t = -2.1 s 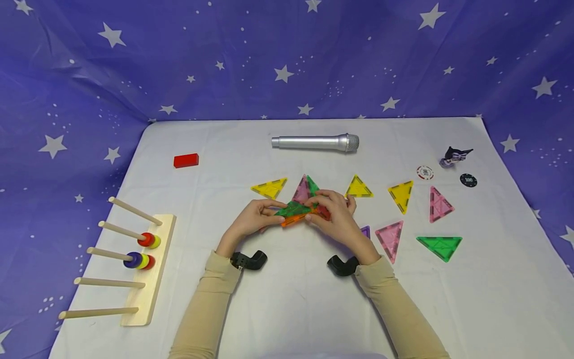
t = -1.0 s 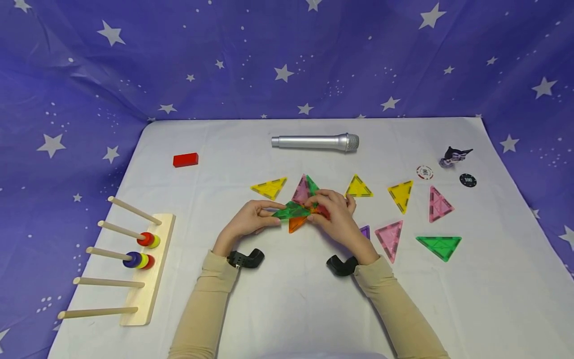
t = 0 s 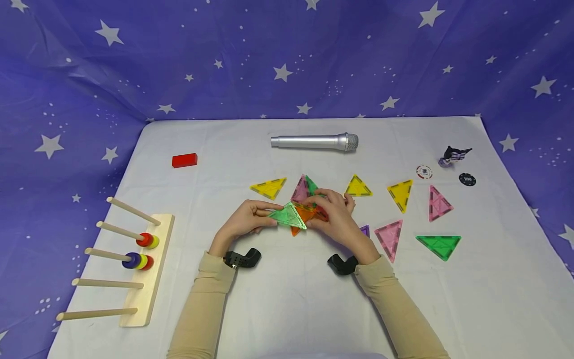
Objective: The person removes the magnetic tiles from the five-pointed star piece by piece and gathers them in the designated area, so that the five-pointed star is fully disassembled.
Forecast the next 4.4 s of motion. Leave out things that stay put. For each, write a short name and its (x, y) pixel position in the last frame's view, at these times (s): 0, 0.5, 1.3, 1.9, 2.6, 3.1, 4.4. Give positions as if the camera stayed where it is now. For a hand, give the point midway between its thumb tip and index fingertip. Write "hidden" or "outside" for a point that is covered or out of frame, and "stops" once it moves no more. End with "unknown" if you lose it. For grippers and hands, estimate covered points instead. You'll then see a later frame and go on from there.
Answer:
green triangular magnetic tile: (288, 216) (287, 217) (275, 212) (263, 201) (230, 187) stops
orange triangular magnetic tile: (296, 229) (296, 229) (296, 229) (296, 229) (296, 229) (296, 229) (284, 218)
left hand: (278, 216) (277, 217) (262, 213) (249, 202) (218, 188) (219, 191) (283, 224)

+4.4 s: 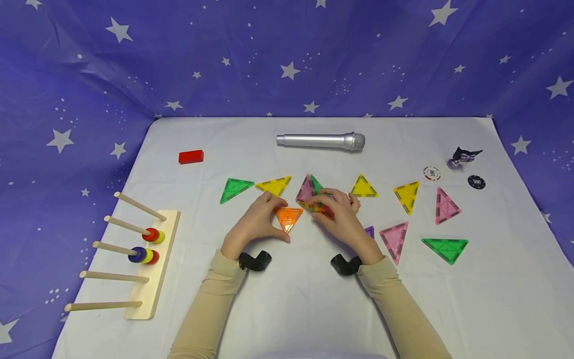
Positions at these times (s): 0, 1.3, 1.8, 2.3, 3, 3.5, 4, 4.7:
orange triangular magnetic tile: (289, 217) (206, 182) stops
pink triangular magnetic tile: (306, 189) (306, 189) (306, 189) (306, 189) (306, 194) (304, 196) (301, 199) (300, 202)
green triangular magnetic tile: (317, 184) (317, 184) (317, 184) (317, 184) (317, 184) (314, 193) (312, 195) (310, 198)
left hand: (287, 223) (206, 184) (206, 182) (281, 183) (310, 195) (308, 199) (304, 202) (303, 205)

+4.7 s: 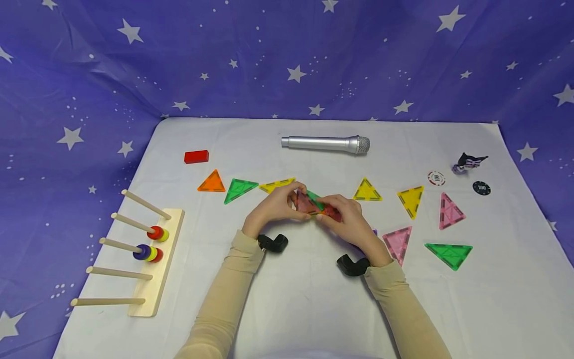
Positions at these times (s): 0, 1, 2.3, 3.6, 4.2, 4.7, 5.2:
pink triangular magnetic tile: (304, 203) (276, 215) (281, 228) stops
left hand: (307, 207) (279, 219) (309, 199) (313, 202) (307, 200) stops

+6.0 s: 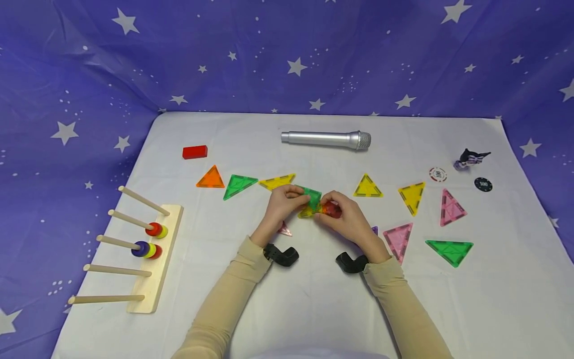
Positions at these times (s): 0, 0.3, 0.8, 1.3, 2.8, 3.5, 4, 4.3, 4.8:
green triangular magnetic tile: (312, 197) (309, 197) (274, 197) (243, 216) stops
yellow triangular magnetic tile: (309, 211) (311, 213) (311, 211) (311, 212) (312, 208) (271, 204) (215, 214) (214, 219) (214, 222)
left hand: (306, 196) (304, 196) (267, 197) (238, 214) (305, 205) (262, 204) (207, 215) (207, 223) (226, 215)

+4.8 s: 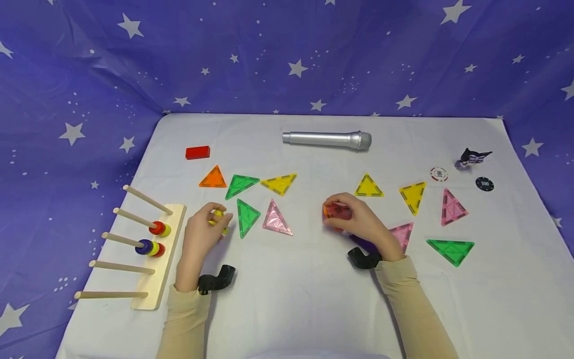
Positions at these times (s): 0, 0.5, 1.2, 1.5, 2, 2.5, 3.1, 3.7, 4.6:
orange triangular magnetic tile: (327, 211) (330, 217) (331, 216) (330, 215) (327, 217) (320, 220) (316, 181) (329, 177) (326, 175)
left hand: (228, 214) (316, 214) (326, 212) (324, 212) (322, 213) (309, 214) (302, 172) (320, 173) (321, 196)
right hand: (325, 215) (335, 216) (332, 216) (332, 216) (332, 215) stops

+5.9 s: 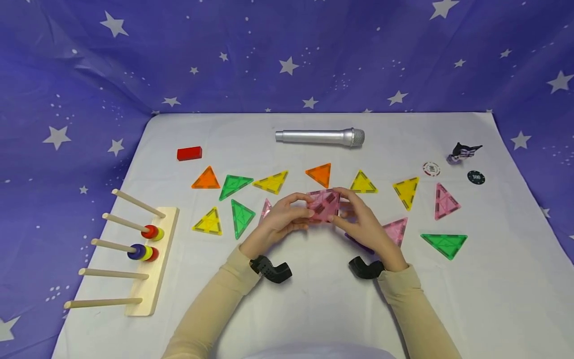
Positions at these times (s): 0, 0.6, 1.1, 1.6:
pink triangular magnetic tile: (318, 202) (313, 208) (302, 212) (303, 244)
left hand: (312, 207) (305, 220) (294, 227) (290, 257)
right hand: (330, 205) (329, 221) (338, 212) (332, 208)

